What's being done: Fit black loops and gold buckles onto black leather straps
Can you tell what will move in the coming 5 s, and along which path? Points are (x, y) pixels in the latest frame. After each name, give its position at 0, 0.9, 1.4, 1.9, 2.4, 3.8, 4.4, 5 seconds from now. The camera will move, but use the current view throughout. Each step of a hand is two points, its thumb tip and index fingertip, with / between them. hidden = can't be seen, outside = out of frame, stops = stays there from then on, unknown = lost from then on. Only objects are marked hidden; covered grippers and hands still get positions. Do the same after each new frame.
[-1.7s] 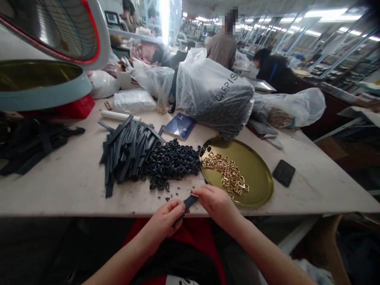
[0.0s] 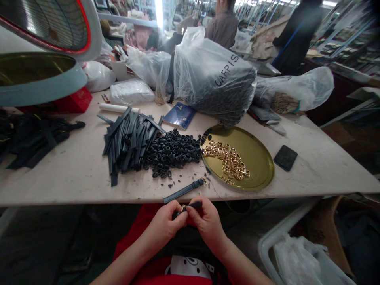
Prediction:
black leather strap: (188, 208) (182, 184) (183, 190) (181, 203) (182, 210) (184, 232) (192, 214) (173, 173)
black strap with gold buckle: (185, 190) (185, 190) (185, 190) (185, 190) (185, 190) (185, 190) (185, 190) (172, 174)
gold buckle: (183, 208) hidden hidden (180, 206) (185, 208) hidden hidden (184, 173)
small black loop: hidden (197, 155) (190, 184) (185, 206) (186, 211) hidden hidden hidden
left hand: (188, 212)/(182, 219) (183, 183)/(180, 194) (185, 190)/(186, 200) (182, 209)/(183, 202) (184, 208)/(180, 206) (184, 241)/(187, 226) (192, 216)/(191, 228) (158, 178)/(164, 175)
right hand: (188, 209)/(190, 212) (198, 156)/(198, 156) (193, 181)/(194, 184) (189, 206)/(190, 201) (185, 208)/(184, 209) (189, 232)/(190, 233) (194, 215)/(190, 213) (200, 181)/(198, 175)

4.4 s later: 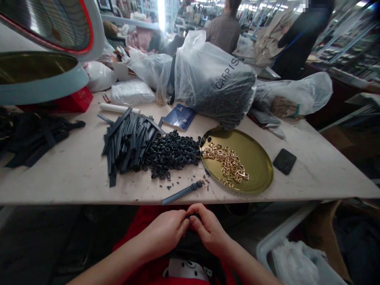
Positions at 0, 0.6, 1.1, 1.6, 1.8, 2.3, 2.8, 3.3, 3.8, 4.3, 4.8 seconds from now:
black leather strap: (191, 216) (172, 175) (47, 170) (58, 162) stops
black strap with gold buckle: (183, 192) (172, 175) (46, 170) (57, 164) stops
black leather strap: hidden hidden hidden (111, 113) (139, 139) (169, 196) (154, 178) (163, 221) (167, 227) (180, 206) (191, 189)
gold buckle: hidden (184, 175) (130, 158) (75, 142) stops
small black loop: hidden hidden hidden hidden hidden (188, 166) (190, 172) (190, 180) (190, 190) (184, 201) hidden
left hand: (190, 219)/(190, 231) (157, 179)/(163, 176) (78, 143)/(73, 138) (111, 123)/(110, 120) (125, 150)/(131, 148) (167, 201)/(169, 206) (164, 181)/(161, 181) (169, 212)/(170, 221) (163, 236)/(167, 242) (182, 208)/(180, 217) (185, 192)/(186, 188)
right hand: (193, 217)/(189, 215) (200, 183)/(198, 177) (193, 185)/(194, 181) unknown

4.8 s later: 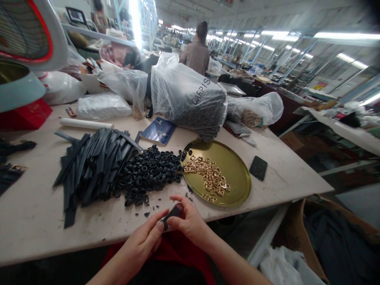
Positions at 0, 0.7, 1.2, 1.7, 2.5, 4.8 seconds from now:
black leather strap: (171, 216) (166, 208) (170, 235) (166, 246) (171, 229) hidden
gold buckle: hidden (182, 190) (166, 235) (162, 244) (166, 229) hidden
left hand: (164, 223)/(167, 214) (167, 211)/(163, 226) (170, 247)/(169, 251) (169, 249)/(162, 261) (173, 233)/(162, 241) unknown
right hand: (172, 211)/(173, 197) (183, 187)/(186, 189) (169, 239)/(175, 236) (171, 244)/(170, 250) (175, 228)/(179, 237) (186, 145)/(186, 142)

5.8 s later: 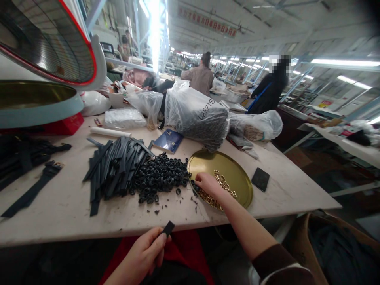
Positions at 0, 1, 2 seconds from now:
black leather strap: (166, 231) (172, 209) (173, 239)
small black loop: (195, 183) (182, 198) (173, 239)
left hand: (170, 232)/(169, 245) (173, 209)/(176, 217) (169, 242)/(171, 229)
right hand: (197, 182)/(197, 182) (183, 198)/(185, 197) (180, 228)/(175, 237)

